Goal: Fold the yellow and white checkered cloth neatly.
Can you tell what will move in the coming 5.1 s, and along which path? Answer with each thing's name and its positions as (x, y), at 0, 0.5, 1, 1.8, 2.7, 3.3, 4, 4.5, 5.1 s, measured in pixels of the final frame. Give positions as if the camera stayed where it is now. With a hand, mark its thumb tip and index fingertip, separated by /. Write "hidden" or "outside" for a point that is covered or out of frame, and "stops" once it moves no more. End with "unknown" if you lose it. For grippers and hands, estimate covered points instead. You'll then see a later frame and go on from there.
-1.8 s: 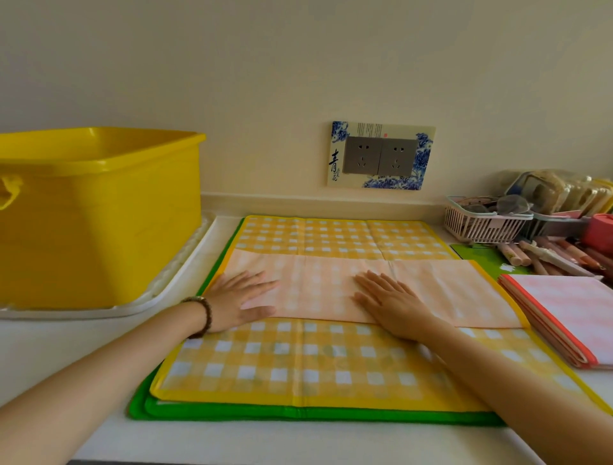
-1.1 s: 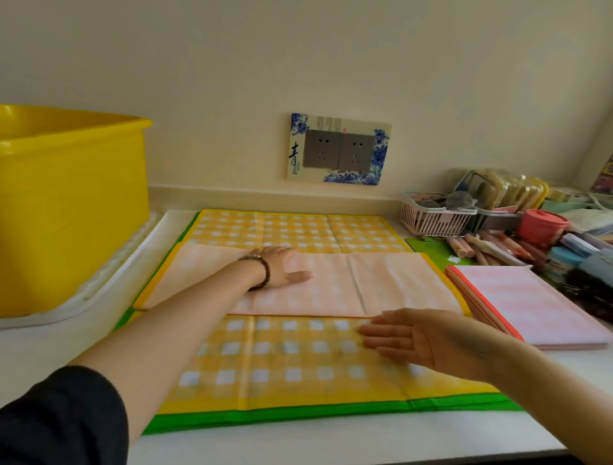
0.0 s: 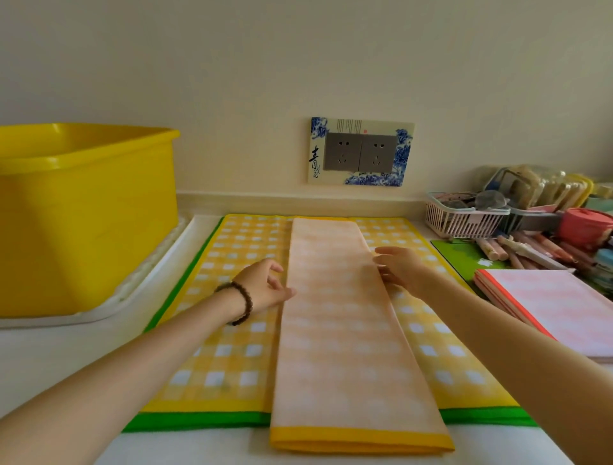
yellow and white checkered cloth: (337, 307) (340, 306) (337, 306) (333, 270) (331, 269) (333, 269) (335, 275) (344, 321) (342, 318)
left hand: (297, 291)/(285, 270) (299, 400)/(315, 320) (288, 417)/(309, 321) (300, 306)/(282, 282) (308, 333)/(322, 307) (309, 331)/(320, 310) (303, 327)/(320, 294) (283, 375)/(334, 357) (280, 324)/(316, 303)
right hand: (373, 262)/(371, 253) (415, 340)/(383, 322) (401, 347)/(373, 331) (372, 286)/(384, 296) (331, 346)/(313, 308) (395, 340)/(376, 311) (400, 323)/(377, 312) (401, 359)/(369, 322) (391, 340)/(363, 317)

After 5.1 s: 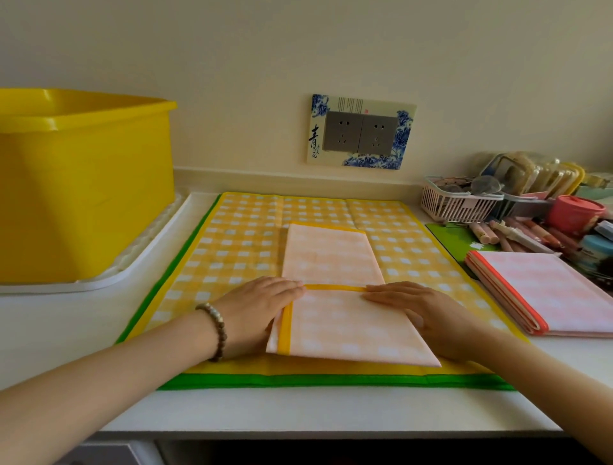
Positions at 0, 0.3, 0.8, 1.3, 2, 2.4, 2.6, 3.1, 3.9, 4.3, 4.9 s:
yellow and white checkered cloth: (339, 292) (346, 250) (333, 255) (327, 253) (328, 254) (328, 254) (328, 254) (328, 254) (332, 253) (343, 251) (503, 238)
left hand: (279, 296)/(315, 277) (299, 280)/(291, 285) (296, 267)/(279, 247) (309, 267)/(306, 247) (313, 259)/(308, 244) (308, 242)/(307, 226) (308, 241)/(307, 226) (308, 242)/(307, 225) (296, 239)/(286, 239) (302, 242)/(300, 247) (446, 228)/(448, 230)
right hand: (385, 314)/(359, 292) (382, 273)/(380, 286) (369, 262)/(377, 262) (344, 243)/(348, 229) (344, 257)/(350, 239) (341, 251)/(345, 237) (321, 234)/(320, 221) (342, 242)/(352, 227) (376, 242)/(378, 251) (375, 250)/(376, 252) (543, 227)/(540, 225)

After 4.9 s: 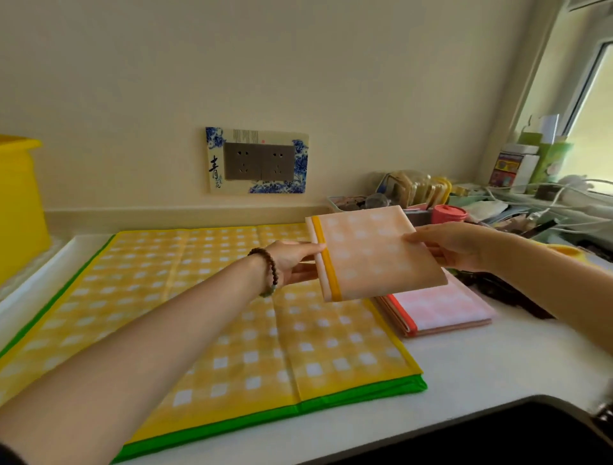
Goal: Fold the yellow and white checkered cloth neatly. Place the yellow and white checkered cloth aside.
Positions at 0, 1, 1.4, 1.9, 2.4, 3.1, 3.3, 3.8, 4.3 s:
yellow and white checkered cloth: (372, 252) (426, 290) (426, 281) stops
yellow and white checkered cloth: (216, 283) (216, 283) (216, 283) (216, 283) (216, 283) (215, 294) (211, 296) (225, 289) (223, 276)
left hand: (325, 248)/(326, 251) (388, 287)/(385, 288) (384, 280)/(376, 282) (294, 299)/(286, 286) (168, 423)/(195, 355) (147, 409)/(162, 399) (149, 373)/(158, 378) (164, 298)/(150, 305) (208, 303)/(210, 282)
right hand: (402, 239)/(403, 236) (451, 277)/(452, 276) (449, 262)/(449, 263) (318, 279)/(314, 265) (208, 401)/(203, 357) (221, 404)/(213, 396) (246, 366)/(237, 382) (262, 292)/(265, 292) (260, 274)/(262, 274)

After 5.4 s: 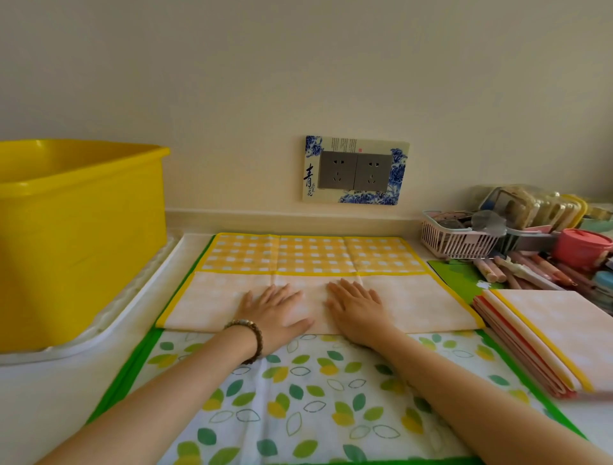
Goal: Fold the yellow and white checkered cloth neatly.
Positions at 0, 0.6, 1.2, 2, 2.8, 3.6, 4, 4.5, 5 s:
yellow and white checkered cloth: (314, 278) (314, 278) (314, 278) (314, 278) (315, 282) (322, 297) (331, 334) (335, 321) (330, 309)
left hand: (312, 318)/(302, 288) (312, 320)/(302, 287) (315, 321)/(301, 289) (246, 320)/(244, 294) (279, 333)/(285, 314) (274, 307)/(267, 325) (269, 313)/(269, 323) (315, 330)/(324, 315) (312, 320)/(315, 302)
right hand: (328, 295)/(329, 278) (411, 294)/(419, 280) (313, 298)/(318, 279) (313, 300)/(319, 279) (358, 331)/(347, 305) (377, 320)/(376, 330) (397, 335)/(409, 353) (382, 303)/(383, 303) (364, 285)/(364, 285)

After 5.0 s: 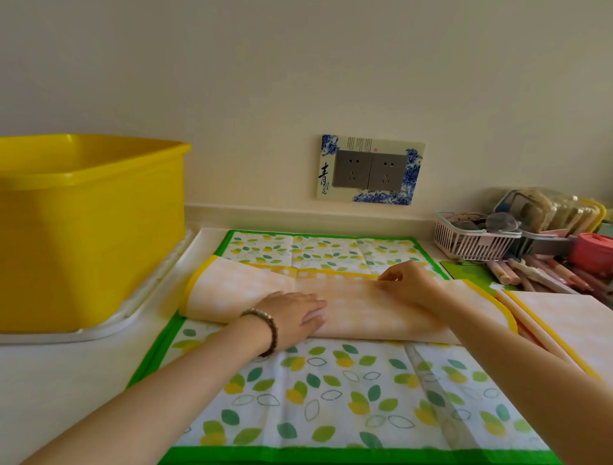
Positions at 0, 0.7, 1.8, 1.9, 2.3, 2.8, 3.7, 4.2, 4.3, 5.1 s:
yellow and white checkered cloth: (343, 305) (342, 300) (339, 301) (339, 301) (339, 301) (339, 301) (344, 300) (332, 300) (327, 302) (348, 336)
left hand: (328, 314)/(330, 297) (324, 302)/(327, 285) (333, 312)/(322, 282) (333, 312)/(322, 282) (322, 303)/(321, 281) (300, 320)/(295, 286) (327, 290)/(309, 268) (322, 280)/(318, 271) (313, 278)/(305, 280) (303, 429)/(318, 332)
right hand: (378, 283)/(378, 283) (371, 272)/(368, 263) (427, 303)/(428, 286) (424, 299)/(427, 286) (340, 297)/(347, 279) (334, 298)/(344, 282) (371, 332)/(369, 306) (382, 323)/(377, 321) (385, 310)/(378, 305) (403, 358)/(377, 334)

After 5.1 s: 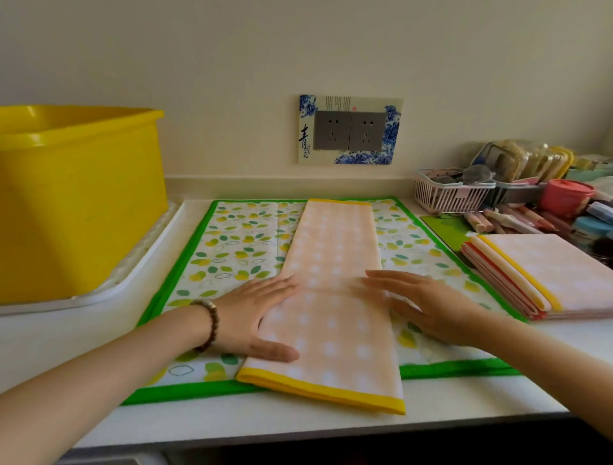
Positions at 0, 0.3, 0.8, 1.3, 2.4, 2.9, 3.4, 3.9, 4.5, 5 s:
yellow and white checkered cloth: (333, 283) (331, 281) (326, 276) (333, 242) (321, 248) (324, 247) (325, 249) (325, 248) (326, 285) (323, 271)
left hand: (294, 359)/(304, 282) (293, 361)/(303, 283) (282, 302)/(297, 285) (291, 281)/(286, 269) (319, 314)/(329, 285) (311, 312)/(324, 287) (303, 318)/(317, 289) (299, 304)/(304, 268) (258, 308)/(321, 294) (288, 301)/(308, 285)
right hand: (383, 297)/(359, 279) (384, 316)/(357, 302) (376, 312)/(349, 302) (369, 268)/(368, 264) (340, 289)/(327, 271) (369, 300)/(345, 287) (386, 301)/(369, 276) (390, 278)/(373, 268) (388, 317)/(354, 288) (373, 300)/(357, 281)

